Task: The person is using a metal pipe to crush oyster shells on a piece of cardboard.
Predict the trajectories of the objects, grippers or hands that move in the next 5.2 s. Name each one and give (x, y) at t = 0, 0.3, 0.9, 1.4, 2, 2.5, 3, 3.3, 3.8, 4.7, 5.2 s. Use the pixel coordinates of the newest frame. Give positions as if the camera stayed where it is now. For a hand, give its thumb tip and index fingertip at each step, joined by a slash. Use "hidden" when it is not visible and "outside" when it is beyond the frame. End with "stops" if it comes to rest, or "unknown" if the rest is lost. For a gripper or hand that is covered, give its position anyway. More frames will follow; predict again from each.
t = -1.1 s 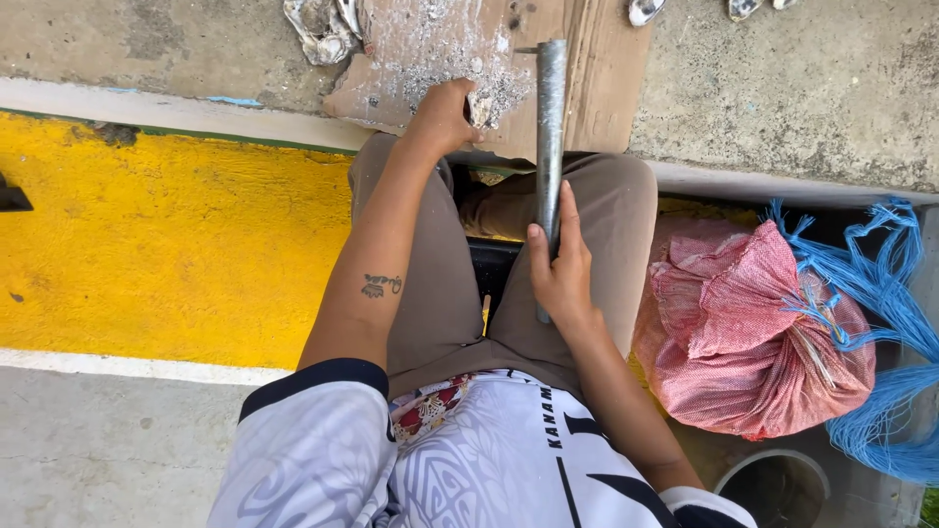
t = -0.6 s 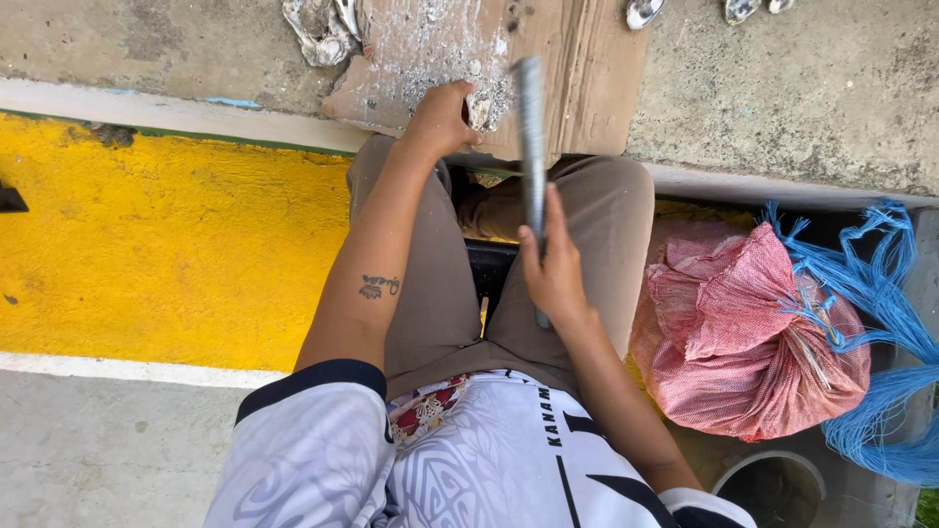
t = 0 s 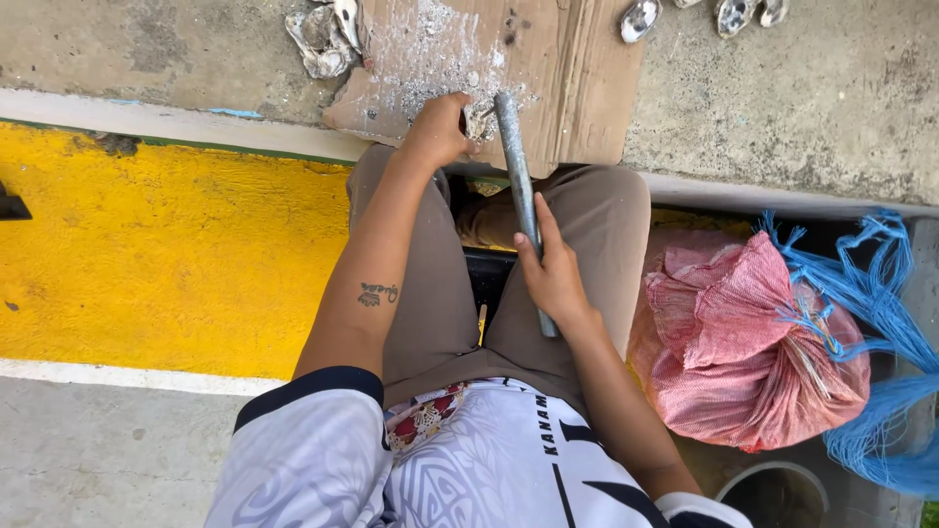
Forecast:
metal pipe with nail: (525, 210) (534, 198) (523, 209) (531, 200) (540, 187) (526, 198) (518, 209) (536, 196) (528, 214) (518, 214) (519, 215)
right hand: (519, 236)/(542, 193) (529, 232)/(563, 191) (516, 235)/(539, 191) (521, 232)/(545, 188) (529, 230)/(561, 188) (518, 237)/(544, 199) (518, 234)/(544, 199) (524, 235)/(553, 196) (516, 225)/(535, 196) (514, 231)/(545, 203) (513, 233)/(542, 195)

